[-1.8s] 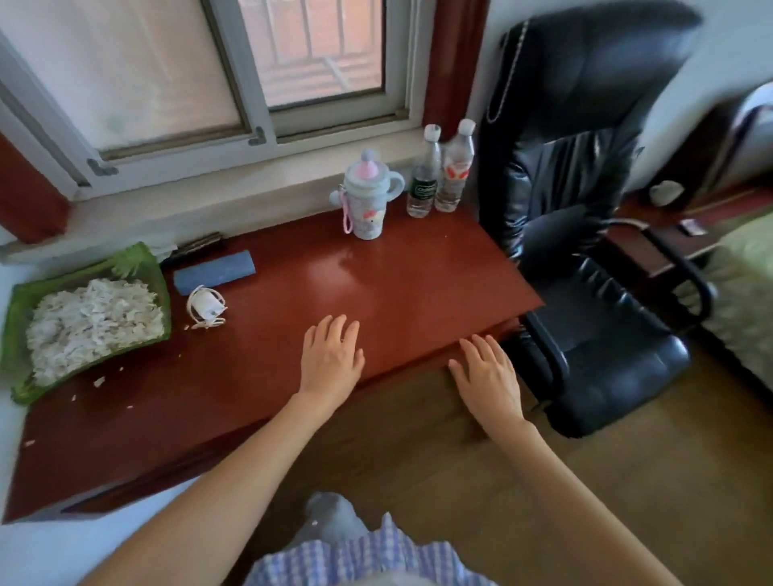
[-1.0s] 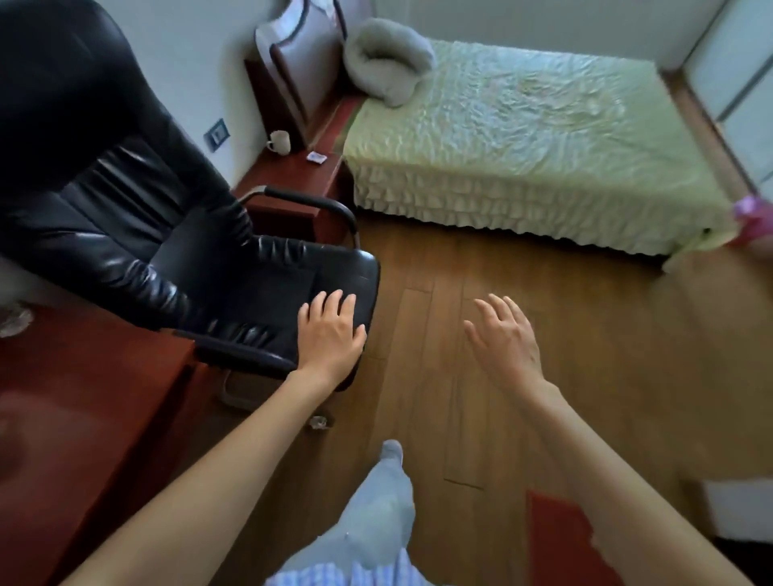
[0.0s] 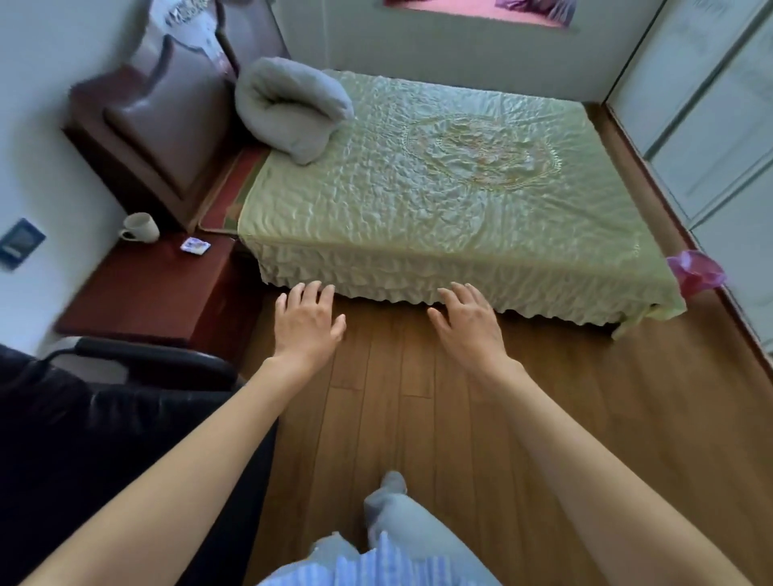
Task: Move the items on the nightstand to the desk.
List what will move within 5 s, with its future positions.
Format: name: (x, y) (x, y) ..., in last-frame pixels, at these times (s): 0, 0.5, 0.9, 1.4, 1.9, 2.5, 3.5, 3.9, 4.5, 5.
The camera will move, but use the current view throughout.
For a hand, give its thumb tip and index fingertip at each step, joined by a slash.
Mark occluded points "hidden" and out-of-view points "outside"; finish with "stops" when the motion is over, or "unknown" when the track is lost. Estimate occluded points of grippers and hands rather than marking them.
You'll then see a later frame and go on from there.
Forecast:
small purple tissue pack: (194, 245) (194, 245) (194, 245) (194, 245) (194, 245) (194, 244) (156, 268) (156, 273) stops
left hand: (341, 315)/(326, 285) (299, 237)/(281, 220) (237, 196)/(218, 186) (172, 181)/(149, 177) (156, 205)/(138, 208) (187, 239)/(169, 244) (154, 264)/(143, 260) (154, 270)/(141, 266) stops
right hand: (434, 306)/(445, 286) (370, 219)/(373, 207) (296, 170)/(295, 162) (207, 144)/(202, 141) (179, 173)/(174, 172) (195, 217)/(189, 215) (131, 232)/(120, 230) (130, 240)/(119, 236) (151, 232)/(147, 223) (156, 226)/(159, 226)

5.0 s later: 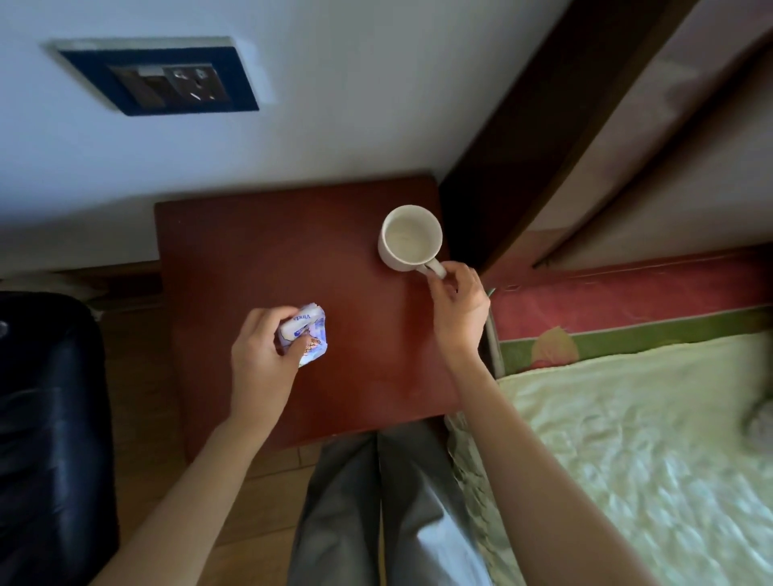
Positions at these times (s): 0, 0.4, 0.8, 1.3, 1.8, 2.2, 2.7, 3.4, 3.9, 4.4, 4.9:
white ceramic mug: (409, 238) (424, 316) outside hidden hidden hidden hidden hidden hidden hidden hidden
small purple tissue pack: (303, 335) (274, 369) outside hidden hidden hidden hidden hidden hidden hidden hidden
left hand: (304, 338)/(299, 317) (272, 374)/(258, 341) outside unknown
right hand: (431, 270)/(437, 271) (436, 297)/(440, 298) outside unknown

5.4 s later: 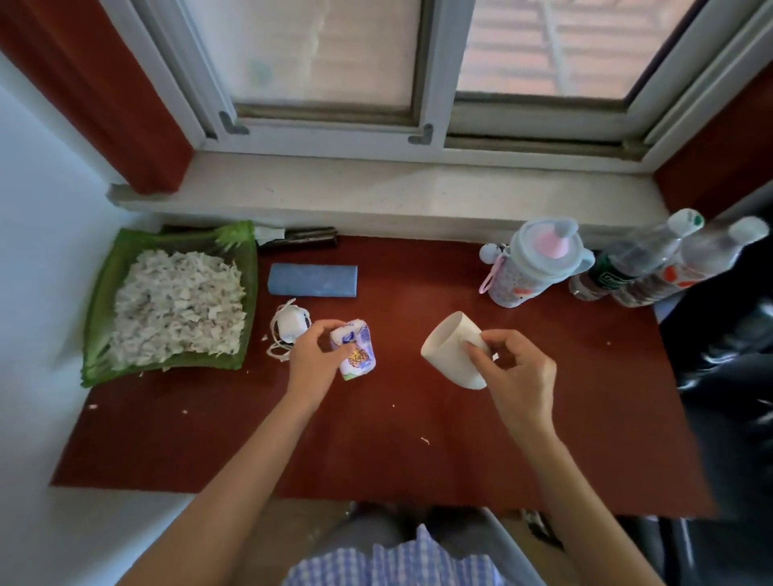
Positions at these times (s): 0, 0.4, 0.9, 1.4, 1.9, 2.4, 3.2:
white ceramic mug: (455, 350) (452, 344) (459, 337) (448, 329) (431, 276) (444, 291) (443, 277)
small purple tissue pack: (354, 349) (343, 326) stops
left hand: (354, 348)/(349, 328) (343, 325)/(342, 309) (335, 326)/(336, 300) (379, 418)/(369, 380) (382, 420)/(370, 380) (385, 410)/(373, 371) (383, 410)/(373, 370)
right hand: (470, 345)/(475, 340) (467, 345)/(470, 336) (471, 334)/(477, 329) (458, 320)/(464, 323) (439, 274)/(441, 283) (447, 320)/(449, 323) (435, 310)/(438, 312)

